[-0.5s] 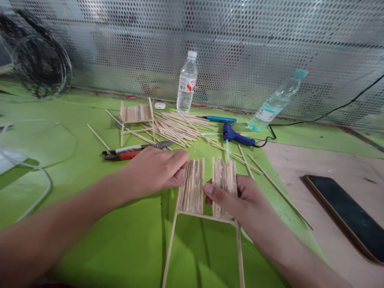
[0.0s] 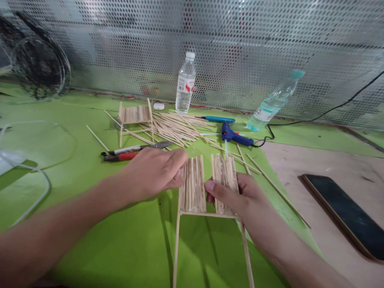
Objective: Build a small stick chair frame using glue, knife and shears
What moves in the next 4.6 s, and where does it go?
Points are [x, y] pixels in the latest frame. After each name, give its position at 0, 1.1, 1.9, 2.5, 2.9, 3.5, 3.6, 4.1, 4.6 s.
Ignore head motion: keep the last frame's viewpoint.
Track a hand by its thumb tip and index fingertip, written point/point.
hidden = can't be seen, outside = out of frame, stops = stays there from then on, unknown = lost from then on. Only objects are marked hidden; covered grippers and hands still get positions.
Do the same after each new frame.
slatted stick chair frame with long legs: [209, 191] [212, 184] [211, 176] [208, 161] [214, 159] [230, 150] [231, 149] [227, 152] [228, 152]
red-handled pruning shears: [132, 153] [132, 153] [132, 153] [132, 153] [142, 150] [148, 124] [145, 108] [128, 100] [149, 117]
left hand: [173, 166]/[175, 170] [192, 157]/[185, 176] [197, 166]/[185, 179] [179, 142]/[173, 159] [137, 159]/[137, 152] [148, 125]/[147, 128] [152, 119]/[153, 124] [158, 130]/[160, 128] [161, 156]/[172, 136]
right hand: [204, 179]/[212, 200] [209, 174]/[209, 185] [220, 163]/[214, 170] [218, 163]/[214, 169] [225, 162]/[219, 169] [241, 153]/[236, 161] [244, 151]/[236, 160] [238, 157]/[234, 163] [244, 152]/[234, 162]

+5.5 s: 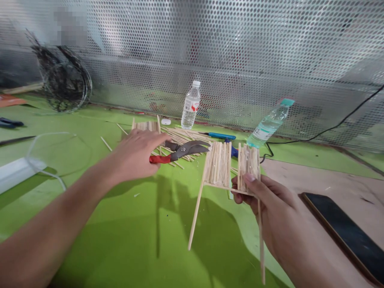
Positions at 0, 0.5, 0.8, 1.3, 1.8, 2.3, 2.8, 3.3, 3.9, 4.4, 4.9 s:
left hand: [153, 162]/[171, 143] [153, 161]/[169, 146] [151, 160]/[164, 149] [150, 159]/[165, 148] [150, 159]/[163, 151] [149, 157]/[158, 150] [145, 157]/[155, 148] [147, 154]/[163, 139] [148, 153]/[162, 140] [152, 157]/[161, 143] [160, 148]/[160, 149]

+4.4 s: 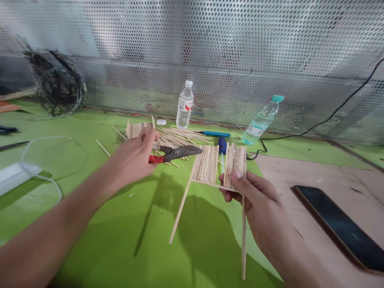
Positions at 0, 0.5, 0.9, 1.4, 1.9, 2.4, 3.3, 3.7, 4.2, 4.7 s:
slatted stick chair frame with long legs: [218, 171] [219, 169] [221, 166] [220, 168] [219, 168] [217, 170] [218, 171] [221, 176] [221, 190] [222, 193]
red-handled pruning shears: [167, 154] [167, 148] [167, 145] [167, 147] [167, 148] [166, 147] [167, 149] [171, 153] [175, 157] [174, 158]
left hand: [147, 157]/[155, 143] [154, 147]/[155, 149] [152, 148]/[159, 148] [146, 149]/[158, 148] [145, 149]/[158, 146] [145, 148]/[158, 145] [148, 151]/[157, 150] [152, 154]/[160, 154] [154, 156]/[162, 156] [153, 157]/[164, 158]
right hand: [232, 171]/[225, 183] [233, 168]/[227, 179] [233, 168]/[225, 177] [232, 170]/[224, 179] [229, 169]/[223, 181] [227, 170]/[222, 185] [222, 174]/[217, 175] [219, 186]/[222, 169] [221, 182]/[217, 173] [222, 185]/[220, 179]

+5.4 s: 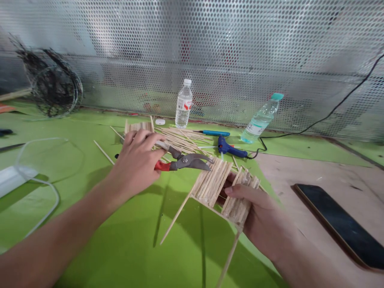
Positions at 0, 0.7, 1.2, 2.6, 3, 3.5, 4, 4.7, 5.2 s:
left hand: [152, 162]/[162, 157] [152, 165]/[156, 165] [153, 167]/[161, 165] [163, 167]/[173, 160] [152, 160]/[176, 140] [150, 161]/[178, 145] [149, 157]/[173, 142] [151, 156]/[166, 152] [152, 157]/[167, 154]
right hand: [224, 187]/[217, 175] [223, 186]/[216, 172] [224, 185]/[217, 170] [225, 183]/[217, 175] [223, 183]/[215, 175] [221, 186]/[221, 185] [221, 189]/[215, 177] [223, 190]/[216, 173] [225, 190]/[215, 173]

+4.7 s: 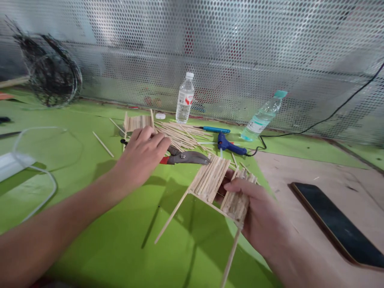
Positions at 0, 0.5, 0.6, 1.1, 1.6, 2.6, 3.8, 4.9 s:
slatted stick chair frame with long legs: [220, 192] [221, 191] [222, 191] [226, 187] [224, 188] [222, 193] stops
left hand: [150, 148]/[165, 145] [151, 150]/[166, 148] [151, 149]/[165, 146] [151, 155]/[166, 154] [151, 162]/[161, 157] [149, 158]/[156, 158] [159, 166]/[158, 170] [170, 172]/[155, 170]

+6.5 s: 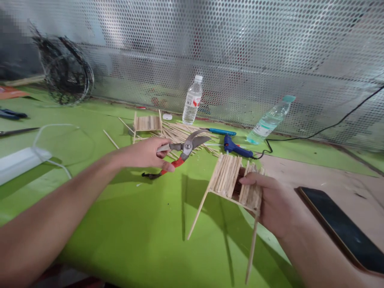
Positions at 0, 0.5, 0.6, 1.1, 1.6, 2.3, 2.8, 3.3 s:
slatted stick chair frame with long legs: [235, 186] [223, 193] [222, 193] [227, 189] [220, 185] [203, 180] [195, 212] [190, 219]
red-handled pruning shears: [175, 154] [155, 163] stops
blue utility knife: [221, 132] [221, 132] [221, 132] [221, 132] [221, 132] [217, 129] [221, 120] [236, 175]
left hand: [175, 167]/[172, 154] [161, 157]/[155, 157] [159, 155]/[158, 154] [210, 179]/[207, 186] [207, 168]/[205, 176] [191, 160]/[193, 162] [195, 188]/[200, 190] [199, 188]/[200, 191]
right hand: [236, 180]/[225, 167] [224, 186]/[216, 181] [222, 185]/[214, 181] [223, 175]/[216, 169] [220, 178]/[217, 170] [216, 128]/[218, 124] [215, 127]/[218, 119] [231, 179]/[226, 167]

